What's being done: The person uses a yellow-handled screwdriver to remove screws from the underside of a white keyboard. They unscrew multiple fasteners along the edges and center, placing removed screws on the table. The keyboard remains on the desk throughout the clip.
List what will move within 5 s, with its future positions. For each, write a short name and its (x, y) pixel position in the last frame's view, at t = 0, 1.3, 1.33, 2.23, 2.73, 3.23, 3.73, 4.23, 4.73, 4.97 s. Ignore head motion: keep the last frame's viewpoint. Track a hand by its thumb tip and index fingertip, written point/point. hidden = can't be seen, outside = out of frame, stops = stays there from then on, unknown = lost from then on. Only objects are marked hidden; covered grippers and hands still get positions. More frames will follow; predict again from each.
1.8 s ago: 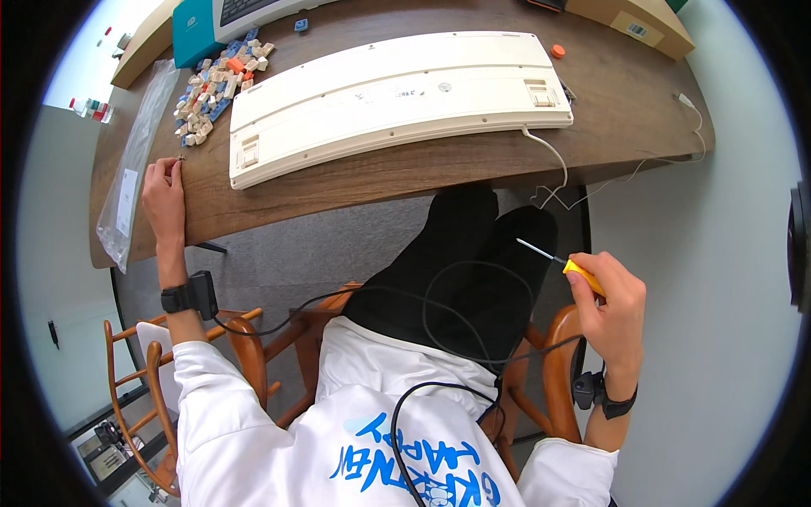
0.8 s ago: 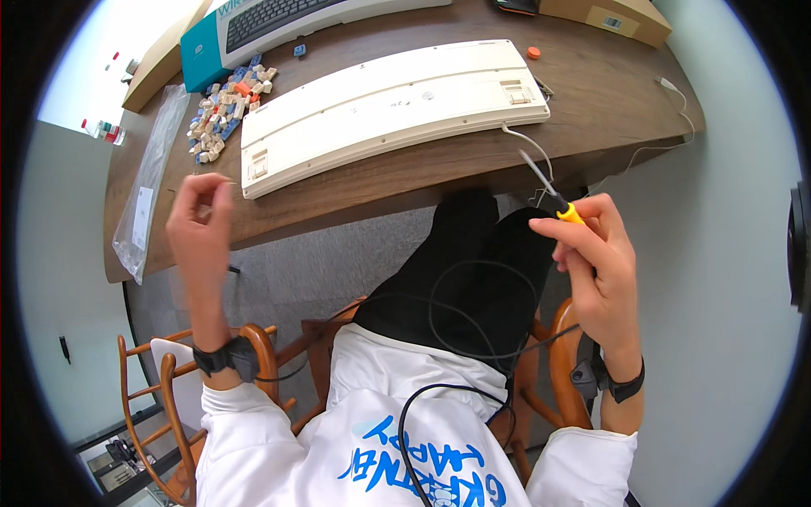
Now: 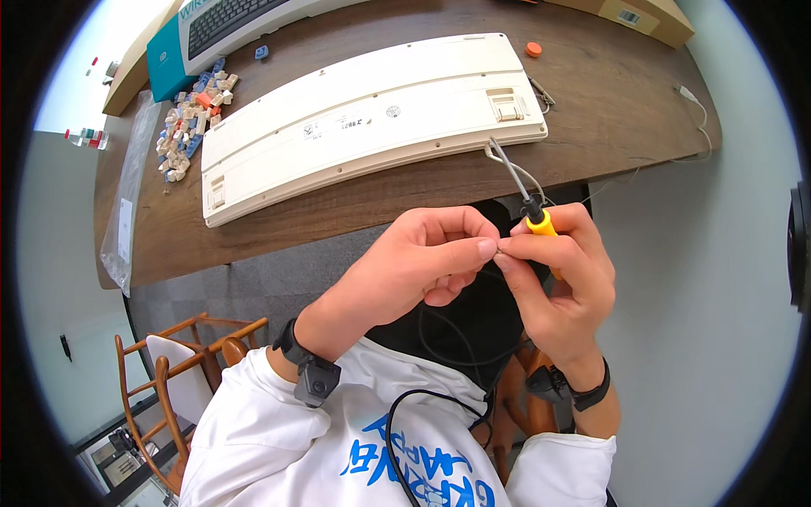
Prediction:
yellow-handled screwdriver: (536, 215) (498, 295) (500, 293) (607, 123) (582, 118) (565, 146) (554, 154) (566, 178) (602, 177) (630, 190)
white keyboard: (364, 119) (364, 119) (364, 119) (372, 128) (373, 133) (353, 148) (332, 147) (349, 146) (365, 134) (376, 125)
small metal screw: (498, 245) (465, 317) (467, 315) (576, 146) (557, 144) (538, 174) (538, 176) (541, 203) hidden hidden
left hand: (493, 245)/(492, 252) (456, 317)/(455, 322) (459, 316)/(458, 320) (491, 170)/(525, 145) (487, 184)/(520, 157) (484, 217)/(506, 171) (472, 204)/(508, 178) (482, 216)/(516, 194) (546, 211)/(535, 199) (572, 220)/(564, 208)
right hand: (496, 256)/(504, 242) (463, 322)/(463, 320) (465, 320)/(466, 318) (571, 150)/(579, 139) (560, 146)/(563, 134) (545, 177)/(544, 164) (549, 176)/(540, 170) (550, 204)/(547, 199) (591, 200)/(592, 196) (621, 206)/(619, 208)

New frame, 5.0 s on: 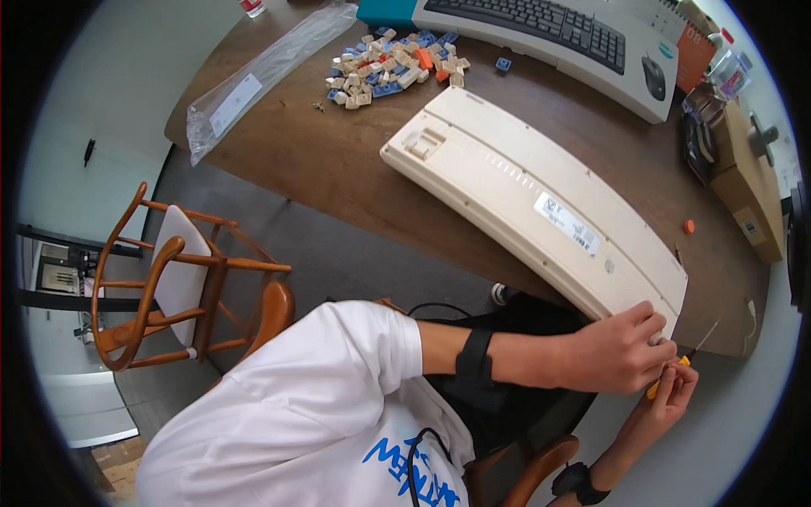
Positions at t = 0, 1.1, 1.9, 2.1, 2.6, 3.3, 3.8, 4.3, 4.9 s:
yellow-handled screwdriver: (684, 361) (673, 343) (679, 329) (686, 334) (696, 331) (678, 312) (684, 326) stops
white keyboard: (558, 203) (532, 209) (543, 200) (541, 193) (536, 186) (571, 208) (582, 215) stops
left hand: (649, 365)/(649, 354) (633, 347)/(641, 335) (636, 328)/(654, 311) (646, 328)/(654, 309) (645, 324)/(646, 311) (629, 310)/(639, 307) (630, 320)/(642, 314) stops
right hand: (672, 369)/(670, 370) (657, 353)/(658, 354) (659, 341)/(663, 337) (667, 345)/(668, 340) (676, 343)/(677, 337) (653, 323)/(665, 318) (649, 329)/(664, 320) (648, 330)/(661, 320) (640, 329)/(662, 316)

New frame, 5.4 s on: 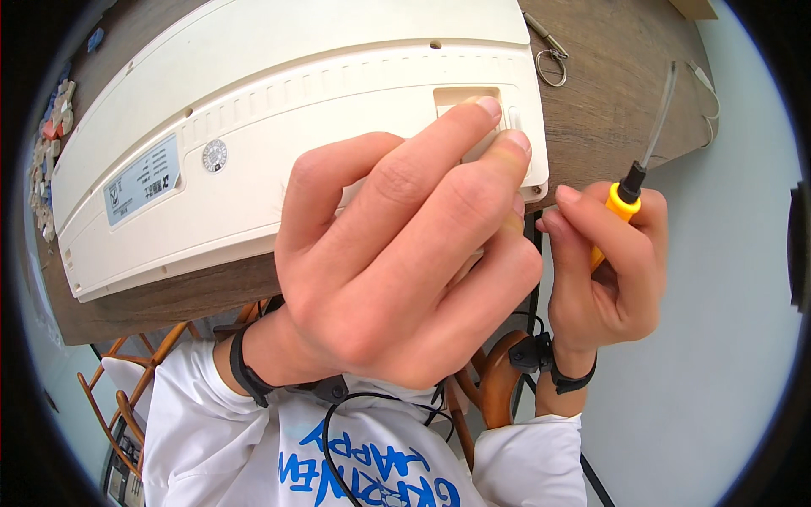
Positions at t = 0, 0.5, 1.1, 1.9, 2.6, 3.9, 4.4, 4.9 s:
yellow-handled screwdriver: (625, 198) (610, 202) (654, 215) (655, 245) (650, 246) (665, 242) (680, 230) (654, 260)
white keyboard: (228, 127) (225, 126) (217, 135) (219, 129) hidden (229, 122) (208, 129) (200, 139)
right hand: (517, 204)/(554, 184) (521, 206)/(539, 187) (629, 240)/(670, 187) (665, 261)/(668, 218) (661, 264)/(662, 220) (689, 262)/(702, 255) (670, 230)/(721, 198) (661, 216)/(731, 203)

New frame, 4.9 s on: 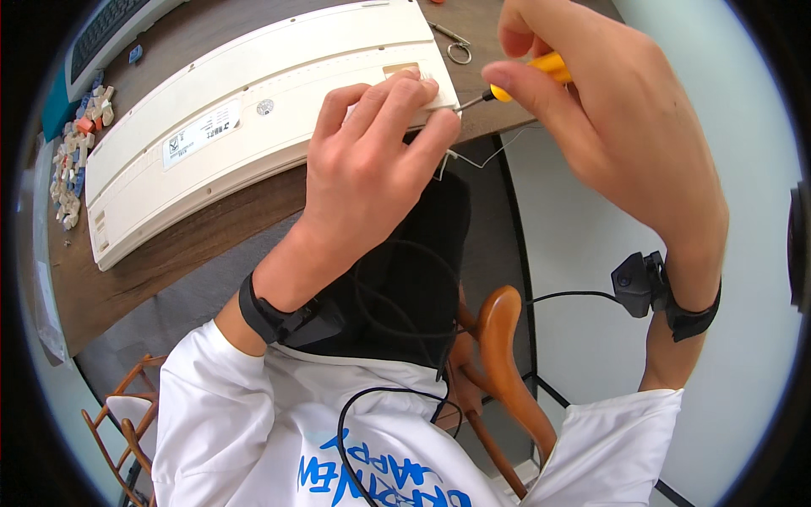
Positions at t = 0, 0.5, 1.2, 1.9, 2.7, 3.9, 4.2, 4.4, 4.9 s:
yellow-handled screwdriver: (504, 89) (526, 89) (542, 81) (498, 84) (461, 90) (505, 82) (525, 77) (532, 49) (516, 84)
white keyboard: (247, 109) (257, 106) (258, 104) (261, 104) (263, 102) (259, 101) stops
left hand: (427, 122)/(430, 127) (422, 110)/(432, 111) (430, 121)/(433, 107) stops
right hand: (496, 69)/(520, 39) (535, 54)/(559, 50) (596, 99)/(589, 85) (594, 114)/(582, 87) (521, 70)/(537, 48) (514, 42)/(504, 13) (573, 111)/(549, 56) (557, 87)/(564, 58) (533, 82)/(524, 31)

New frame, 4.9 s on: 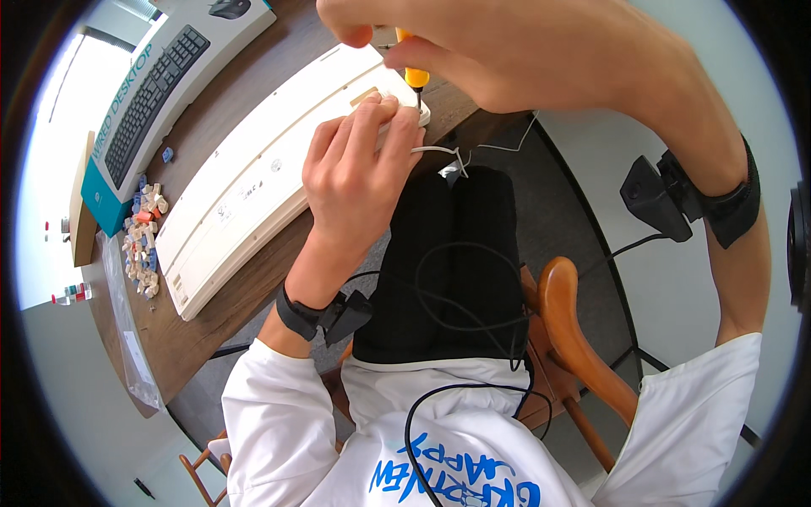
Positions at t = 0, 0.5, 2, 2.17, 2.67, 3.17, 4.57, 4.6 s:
yellow-handled screwdriver: (416, 74) (412, 54) (410, 65) (406, 76) (407, 61) (411, 78) stops
right hand: (426, 64)/(399, 30) (428, 61)/(415, 32) (417, 36)/(396, 17) (418, 43)/(390, 18) (423, 29)/(455, 13) (361, 64)/(414, 18) (410, 60)/(420, 37) (408, 60)/(417, 40)

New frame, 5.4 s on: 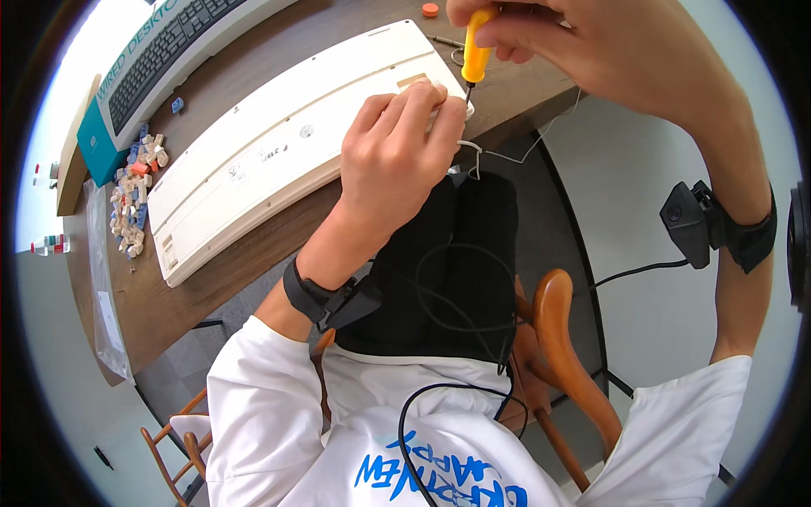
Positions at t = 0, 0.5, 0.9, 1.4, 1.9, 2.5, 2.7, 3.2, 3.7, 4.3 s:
left hand: (453, 122)/(449, 105) (443, 114)/(444, 114) (450, 117)/(450, 97) (451, 121)/(450, 77) (446, 112)/(449, 79) (445, 108)/(448, 79) (447, 105)/(448, 80) (453, 117)/(451, 76) (447, 104)/(447, 81) (449, 103)/(446, 81)
right hand: (492, 30)/(486, 22) (475, 36)/(498, 33) (480, 40)/(493, 24) (510, 63)/(483, 28) (509, 33)/(463, 15) (507, 42)/(462, 20) (503, 39)/(459, 23) (499, 32)/(464, 21) (500, 30)/(461, 17) (491, 30)/(469, 12)

